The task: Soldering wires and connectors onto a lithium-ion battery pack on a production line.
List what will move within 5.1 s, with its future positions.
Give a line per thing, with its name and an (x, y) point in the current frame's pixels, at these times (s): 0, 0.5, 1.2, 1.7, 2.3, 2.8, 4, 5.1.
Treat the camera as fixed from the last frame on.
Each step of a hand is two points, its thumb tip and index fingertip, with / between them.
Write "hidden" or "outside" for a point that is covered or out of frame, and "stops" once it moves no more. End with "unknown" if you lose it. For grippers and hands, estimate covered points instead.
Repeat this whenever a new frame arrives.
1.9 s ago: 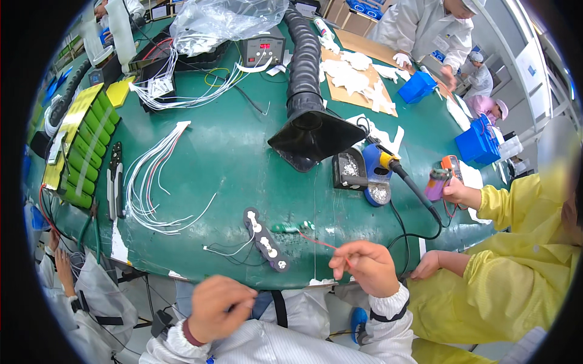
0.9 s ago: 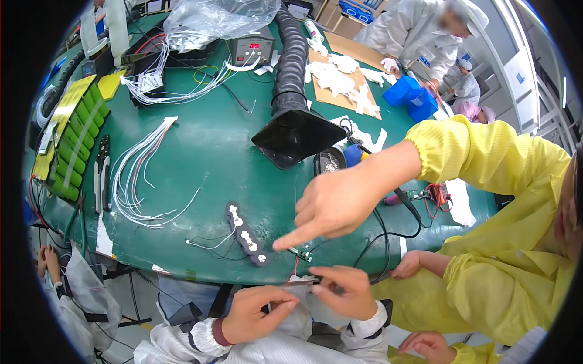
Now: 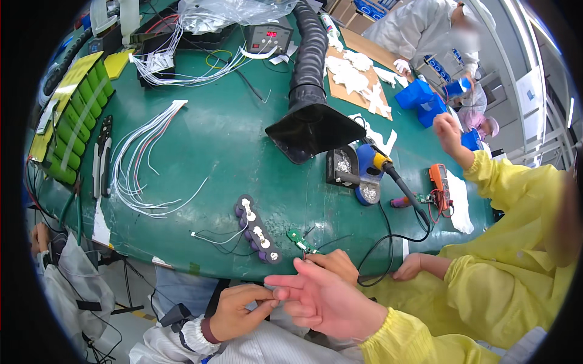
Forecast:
left hand: (274, 303)/(275, 295) (271, 308)/(272, 303) (275, 312)/(278, 309) (264, 279)/(264, 276) (263, 259)/(265, 251) (262, 254)/(261, 249) (251, 256)/(249, 251) (254, 264)/(255, 259)
right hand: (299, 263)/(276, 280) (271, 241)/(261, 255) (338, 237)/(340, 234) (342, 245)/(344, 244) (359, 240)/(362, 233) (359, 236)/(364, 229) (350, 243)/(354, 238) (362, 250)/(361, 246)

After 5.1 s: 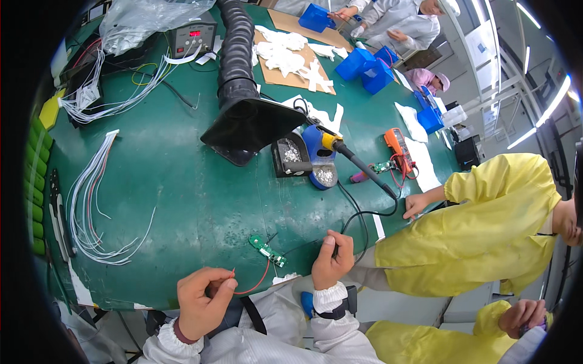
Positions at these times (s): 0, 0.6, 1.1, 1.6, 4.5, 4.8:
left hand: (227, 282)/(226, 277) (232, 280)/(233, 275) (235, 286)/(233, 281) (230, 285)/(229, 281) (235, 285)/(232, 281) (239, 286)/(235, 282)

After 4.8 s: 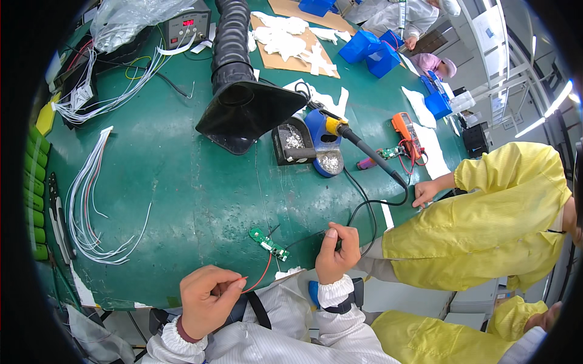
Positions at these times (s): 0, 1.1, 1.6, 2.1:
left hand: (239, 282)/(236, 278) (225, 271)/(224, 264) (226, 264)/(222, 259) (224, 264)/(220, 259)

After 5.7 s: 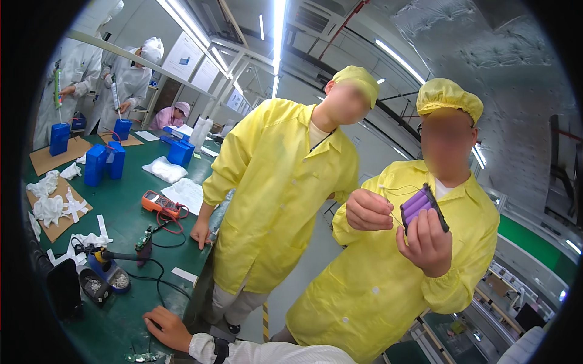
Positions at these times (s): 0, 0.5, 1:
right hand: (153, 322)/(152, 319) (387, 238)/(363, 253) (376, 248)/(362, 276)

